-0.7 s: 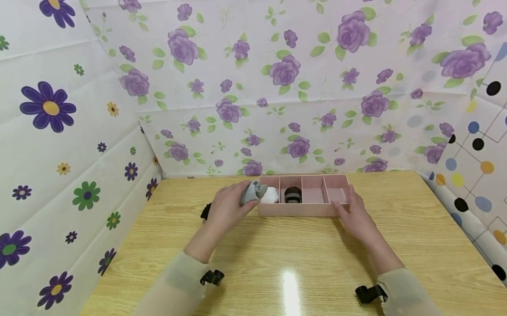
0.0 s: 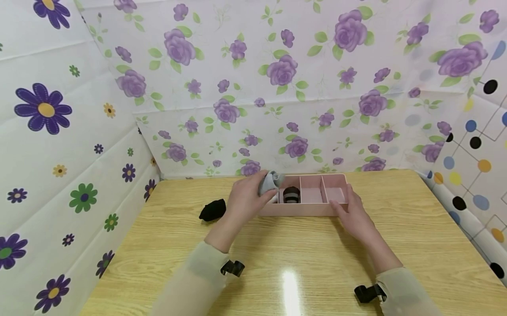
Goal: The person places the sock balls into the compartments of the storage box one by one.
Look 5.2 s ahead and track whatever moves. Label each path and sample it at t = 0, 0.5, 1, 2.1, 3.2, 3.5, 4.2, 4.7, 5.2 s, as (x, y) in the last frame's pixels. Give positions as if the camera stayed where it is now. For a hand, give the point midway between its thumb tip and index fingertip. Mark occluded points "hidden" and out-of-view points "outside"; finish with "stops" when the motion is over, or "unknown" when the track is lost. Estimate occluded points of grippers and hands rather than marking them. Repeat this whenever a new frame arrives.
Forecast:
light blue-gray sock ball: (271, 182) (284, 177) (295, 176) (316, 192) (312, 195) stops
left hand: (270, 181) (283, 175) (293, 173) (307, 174) (290, 172) (283, 174) (268, 179) (254, 183) (232, 190)

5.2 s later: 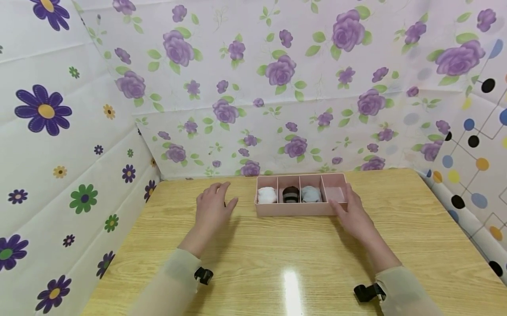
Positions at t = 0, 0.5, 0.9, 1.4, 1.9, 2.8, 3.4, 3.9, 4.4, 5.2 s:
light blue-gray sock ball: (311, 195) (311, 195) (300, 196) (293, 198) (289, 198) (286, 199) (286, 199) (286, 199) (286, 199) hidden
black sock ball: (215, 209) (217, 207) (217, 208) (216, 208) (212, 207) (222, 185) (251, 176) (273, 175) (291, 177) (305, 184)
pink four-compartment storage box: (303, 196) (303, 196) (292, 197) (284, 198) (280, 198) stops
left hand: (231, 190) (220, 200) (219, 203) (216, 203) (211, 203) (222, 182) (250, 173) (271, 173) (289, 175) (302, 181)

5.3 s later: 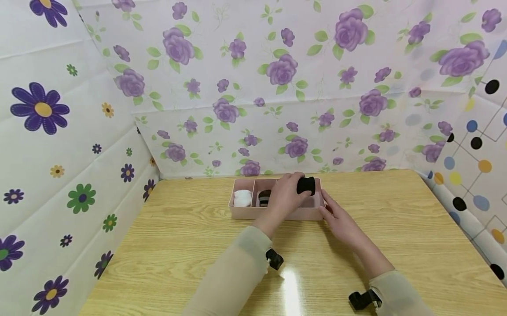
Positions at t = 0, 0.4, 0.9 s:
black sock ball: (306, 186) (309, 196) (312, 198)

